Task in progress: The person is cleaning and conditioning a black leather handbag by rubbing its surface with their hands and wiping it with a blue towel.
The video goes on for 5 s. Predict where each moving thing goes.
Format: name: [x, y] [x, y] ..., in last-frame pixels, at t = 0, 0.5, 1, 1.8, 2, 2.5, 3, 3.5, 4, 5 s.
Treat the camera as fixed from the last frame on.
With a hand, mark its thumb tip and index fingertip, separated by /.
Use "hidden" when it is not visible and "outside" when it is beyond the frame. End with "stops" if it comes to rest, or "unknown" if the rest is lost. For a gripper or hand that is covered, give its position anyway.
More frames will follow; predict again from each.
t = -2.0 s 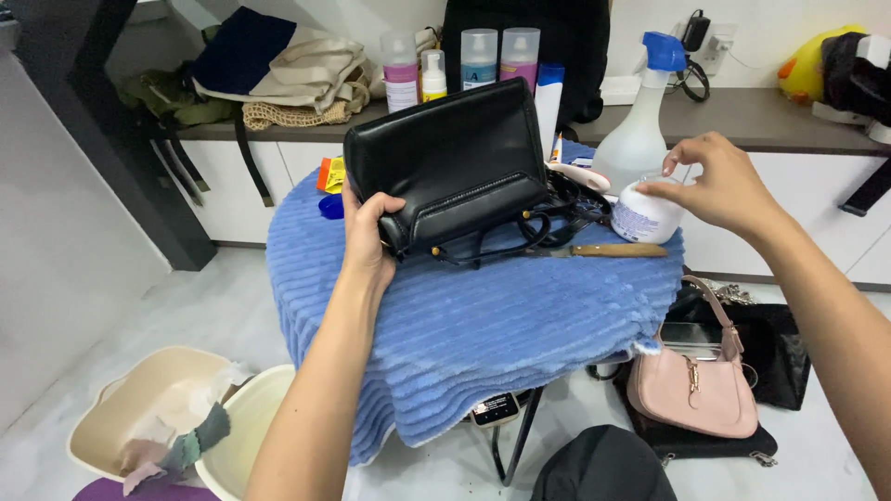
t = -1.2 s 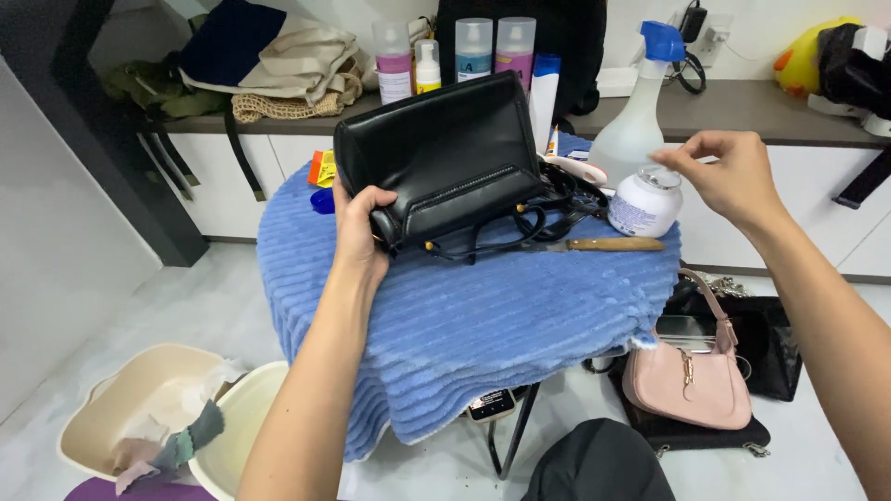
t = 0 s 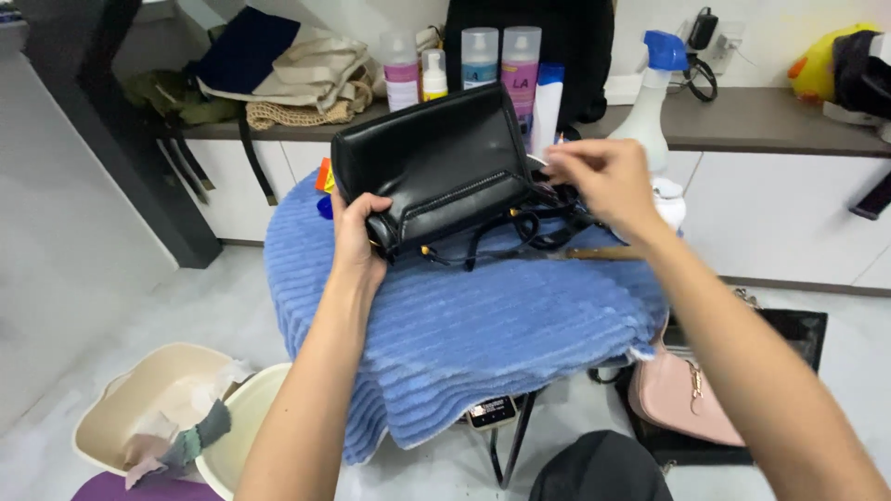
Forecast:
black leather handbag: [433, 166] [424, 168] [423, 174] [423, 179] [430, 178] [430, 183] stops
left hand: [388, 198]/[354, 170] [385, 199]/[351, 180] [388, 201]/[357, 185] [390, 198]/[358, 185] [392, 201]/[359, 187] [393, 204]/[361, 189] [389, 212]/[357, 190] [396, 217]/[364, 189] [398, 220]/[356, 185] [396, 221]/[357, 190]
right hand: [549, 157]/[545, 154] [521, 157]/[501, 174] [499, 183]/[507, 184] [444, 262]/[463, 193] [457, 229]/[472, 191] [434, 267]/[453, 198] [450, 278]/[447, 222] [464, 247]/[480, 200] [461, 256]/[493, 195] [432, 244]/[481, 191]

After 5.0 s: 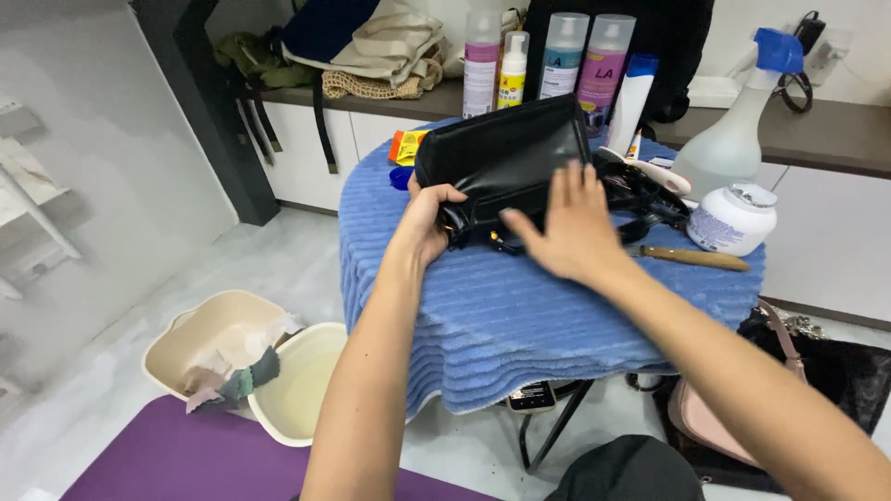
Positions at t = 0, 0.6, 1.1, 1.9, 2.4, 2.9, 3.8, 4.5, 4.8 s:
right hand: [503, 222]/[556, 176] [457, 273]/[494, 197] [452, 286]/[466, 206] [543, 206]/[530, 201] [532, 214]/[529, 205] [536, 215]/[534, 210] [543, 214]/[542, 203] [464, 300]/[473, 226] [446, 292]/[461, 217]

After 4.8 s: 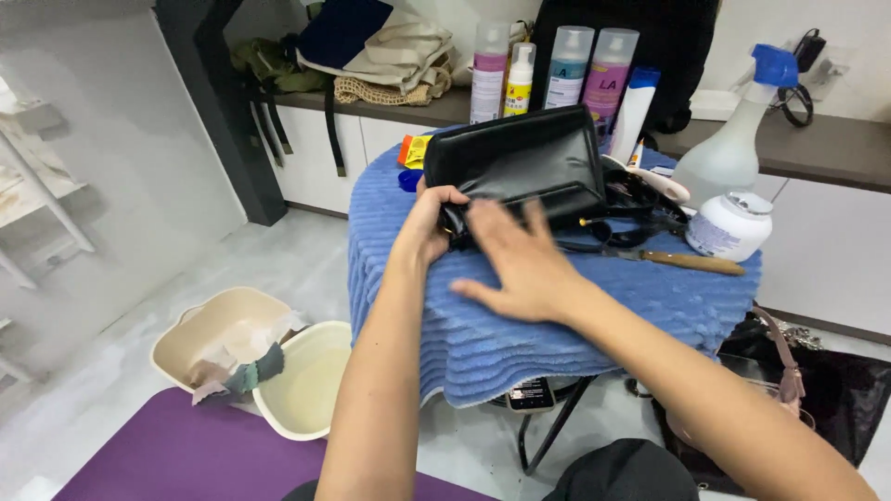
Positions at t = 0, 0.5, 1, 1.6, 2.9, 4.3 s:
right hand: [452, 287]/[467, 215] [460, 296]/[468, 222] [486, 300]/[483, 230] [527, 248]/[551, 198] [523, 258]/[538, 206] [438, 292]/[460, 218]

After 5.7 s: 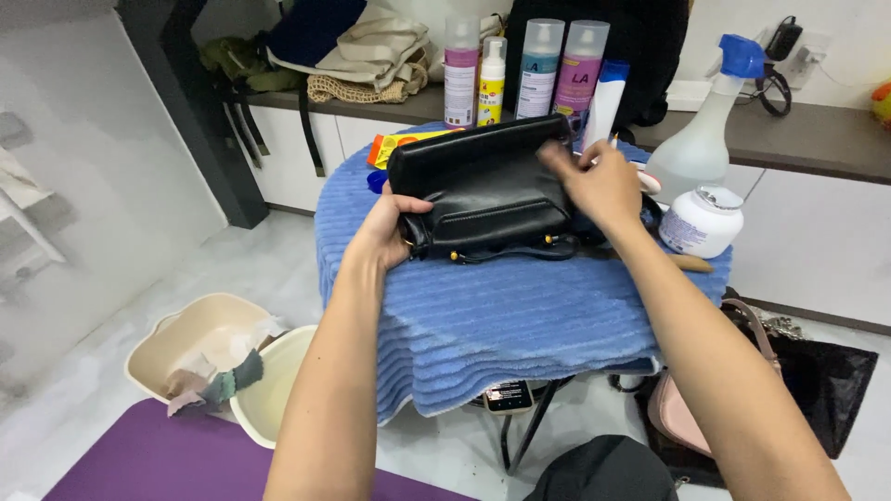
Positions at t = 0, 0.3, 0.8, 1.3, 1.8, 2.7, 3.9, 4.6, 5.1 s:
right hand: [542, 152]/[579, 171] [547, 205]/[565, 130] [559, 183]/[567, 119] [550, 142]/[557, 123] [539, 131]/[552, 123] [537, 241]/[521, 209] [523, 191]/[536, 151] [471, 244]/[477, 196] [478, 193]/[537, 147]

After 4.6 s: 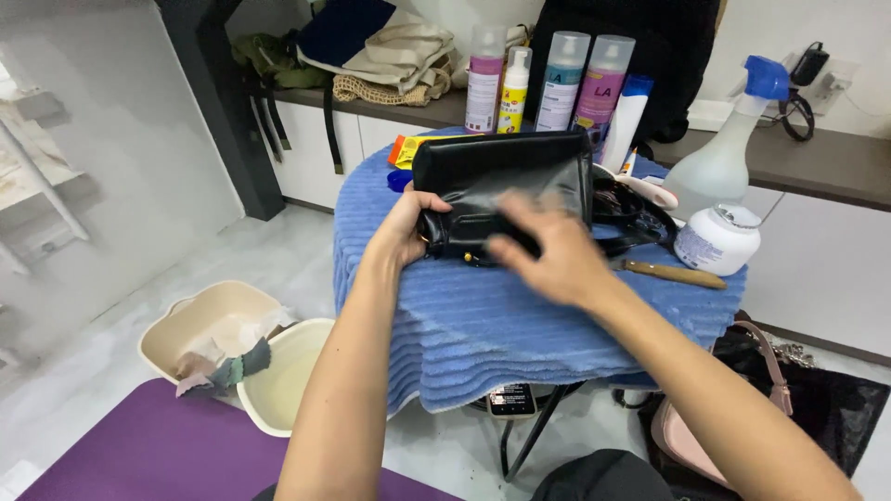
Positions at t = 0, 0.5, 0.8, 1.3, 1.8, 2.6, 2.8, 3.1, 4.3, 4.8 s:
left hand: [452, 208]/[430, 176] [453, 202]/[430, 173] [450, 204]/[430, 175] [452, 206]/[432, 176] [454, 205]/[433, 174] [435, 141]/[441, 160] [448, 159]/[430, 167] [441, 152]/[427, 164] [427, 150]/[444, 178] [433, 163]/[442, 188]
right hand: [487, 246]/[496, 201] [497, 198]/[558, 156] [448, 230]/[485, 172] [488, 178]/[557, 154] [493, 174]/[559, 159] [485, 216]/[509, 177] [447, 244]/[510, 189] [498, 230]/[551, 201] [722, 206]/[755, 191] [700, 240]/[720, 230]

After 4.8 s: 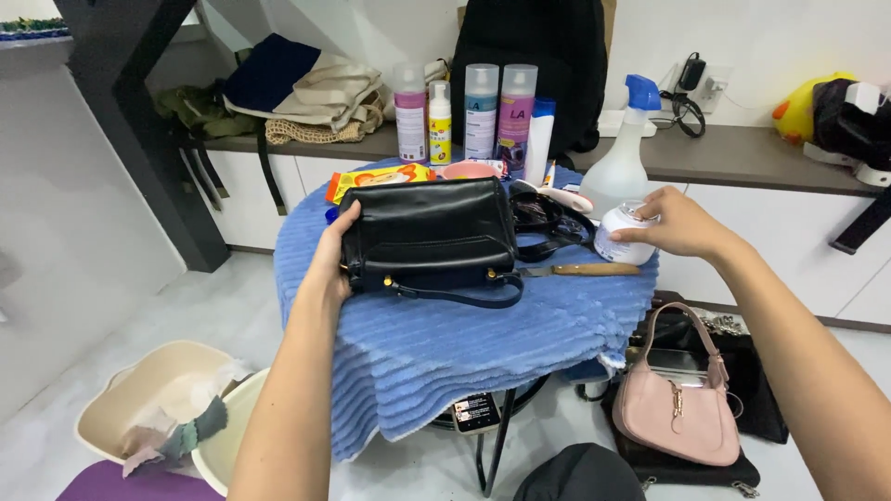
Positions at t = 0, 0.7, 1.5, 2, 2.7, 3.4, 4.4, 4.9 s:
black leather handbag: [426, 232] [428, 227] [428, 226] [428, 232] [415, 221] [421, 215] [409, 208] [404, 211]
left hand: [362, 197]/[377, 218] [362, 197]/[377, 219] [348, 214]/[344, 251] [350, 206]/[332, 247] [341, 206]/[331, 239] [316, 179]/[302, 202] [401, 170]/[373, 173] [396, 174]/[374, 180]
right hand: [613, 236]/[630, 225] [623, 224]/[642, 202] [559, 185]/[556, 178] [648, 158]/[648, 192] [636, 232]/[645, 219] [501, 168]/[501, 168] [493, 145]/[481, 147] [471, 185]/[465, 155]

